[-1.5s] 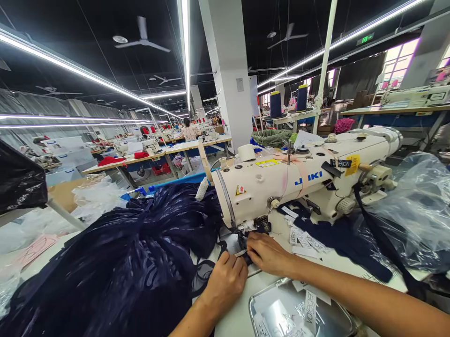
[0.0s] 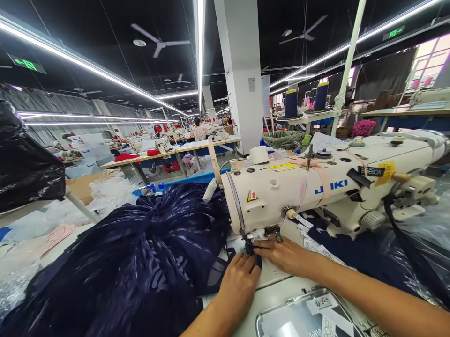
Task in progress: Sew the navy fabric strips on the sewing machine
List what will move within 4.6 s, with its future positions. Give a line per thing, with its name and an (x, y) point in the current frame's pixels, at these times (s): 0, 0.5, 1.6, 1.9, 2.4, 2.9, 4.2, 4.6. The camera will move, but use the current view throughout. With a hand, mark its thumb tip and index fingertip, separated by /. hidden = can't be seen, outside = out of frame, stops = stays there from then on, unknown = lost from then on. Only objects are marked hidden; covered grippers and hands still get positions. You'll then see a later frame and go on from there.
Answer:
navy fabric piece with straps: (247, 251) (248, 249) (247, 250) (244, 247) (248, 246) (238, 250) (248, 245) (248, 246)
left hand: (251, 270)/(258, 277) (249, 268)/(258, 272) (226, 263)/(240, 258) (225, 254)/(238, 240) (247, 254)/(250, 258) (230, 272)/(237, 264) (237, 265)/(252, 257) (235, 259)/(249, 252)
right hand: (270, 254)/(253, 253) (270, 253)/(253, 251) (264, 255)/(254, 252) (263, 262)/(253, 258) (263, 253)/(252, 257) (263, 257)/(255, 260) (265, 256)/(254, 256) (263, 261)/(251, 250)

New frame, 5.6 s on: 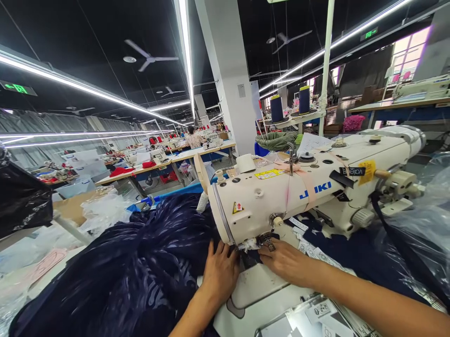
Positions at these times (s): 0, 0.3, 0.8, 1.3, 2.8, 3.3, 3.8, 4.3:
navy fabric piece with straps: hidden hidden hidden hidden (202, 331) (228, 300) (254, 269) (241, 273)
white printed label: hidden hidden hidden hidden hidden (311, 248) (301, 245) (280, 271)
left hand: (233, 262)/(238, 253) (235, 263)/(240, 252) (235, 262)/(240, 252) (237, 258)/(238, 254) (189, 333)/(204, 325) unknown
right hand: (271, 262)/(264, 265) (269, 268)/(263, 272) (266, 268)/(261, 273) (263, 269)/(258, 273) (272, 267)/(267, 265) (318, 237)/(318, 242) (302, 241)/(300, 237) (284, 262)/(289, 265)

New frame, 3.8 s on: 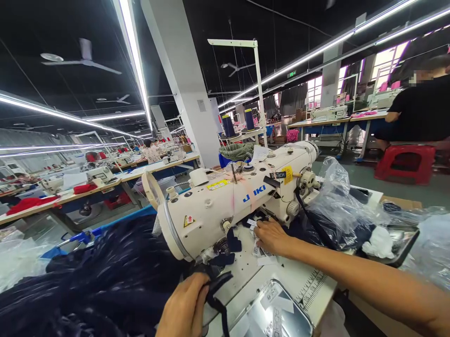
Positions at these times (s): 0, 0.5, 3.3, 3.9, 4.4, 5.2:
navy fabric piece with straps: (212, 284) (203, 293) (202, 290) (203, 297) (202, 295) (203, 293)
white printed label: (258, 246) (238, 276) hidden hidden hidden hidden
left hand: (205, 287)/(211, 288) (208, 291)/(207, 304) (196, 303)/(203, 308) (197, 311)/(202, 322) (194, 307)/(201, 318) (194, 305)/(202, 314)
right hand: (258, 242)/(257, 239) (241, 267)/(245, 268) (241, 216)/(231, 211) (244, 218)/(235, 215) (243, 224)/(237, 217) (235, 264)/(238, 266)

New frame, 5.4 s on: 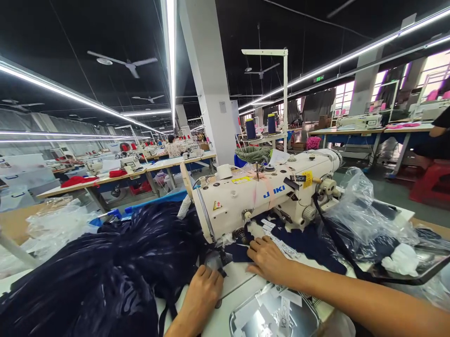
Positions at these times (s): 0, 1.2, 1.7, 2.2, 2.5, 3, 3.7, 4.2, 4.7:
navy fabric piece with straps: (219, 270) (219, 272) (227, 289) (231, 286) (231, 286) (232, 286) (228, 281) (227, 276) (227, 276)
left hand: (213, 278)/(216, 286) (217, 279)/(218, 289) (223, 289)/(226, 298) (224, 291)/(227, 302) (222, 292)/(226, 302) (226, 293)/(230, 301) (222, 286)/(228, 290) (222, 280)/(224, 289) (222, 282)/(223, 296)
right hand: (247, 267)/(251, 258) (235, 265)/(235, 272) (234, 271)/(231, 273) (234, 271)/(231, 277) (235, 271)/(232, 277) (235, 271)/(233, 277) (233, 270)/(236, 277) (234, 270)/(234, 278) (232, 273)/(230, 280)

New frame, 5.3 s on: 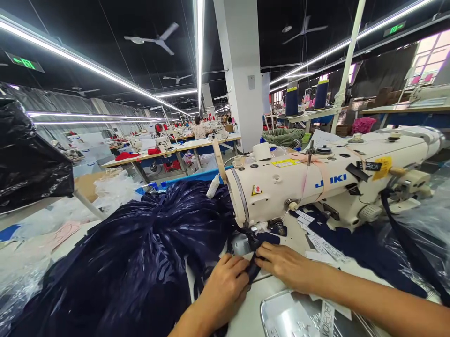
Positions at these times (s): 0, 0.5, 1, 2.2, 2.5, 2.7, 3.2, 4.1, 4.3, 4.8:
navy fabric piece with straps: (253, 263) (253, 243) (252, 241) (247, 245) (250, 243) (251, 239) (245, 244) (252, 238) stops
left hand: (245, 278)/(248, 285) (252, 262)/(262, 264) (252, 258)/(261, 262) (229, 250)/(243, 250) (237, 253)/(251, 240) (244, 257)/(257, 250) (235, 268)/(242, 262) (242, 259)/(255, 248) (239, 259)/(255, 249) (235, 252)/(251, 242)
right hand: (269, 267)/(258, 267) (273, 247)/(255, 246) (271, 247)/(254, 244) (265, 256)/(255, 247) (264, 255)/(253, 249) (264, 250)/(254, 250) (266, 250)/(256, 251) (267, 250)/(256, 250) (266, 250)/(257, 250) (263, 250)/(253, 243)

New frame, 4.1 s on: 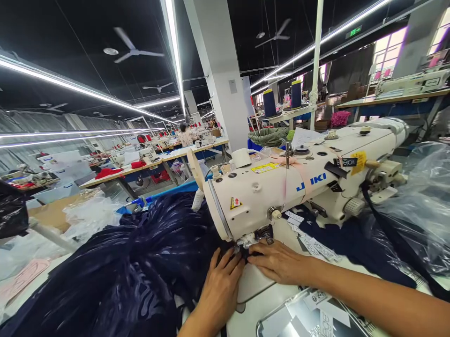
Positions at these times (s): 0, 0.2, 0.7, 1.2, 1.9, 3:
left hand: (235, 277)/(247, 263) (231, 279)/(248, 263) (227, 270)/(243, 256) (226, 265)/(230, 263) (232, 259)/(237, 249) (236, 253)/(237, 248)
right hand: (260, 264)/(249, 264) (259, 263)/(250, 264) (256, 264)/(245, 256) (253, 254)/(251, 247) (273, 264)/(267, 266) (267, 264)/(258, 267)

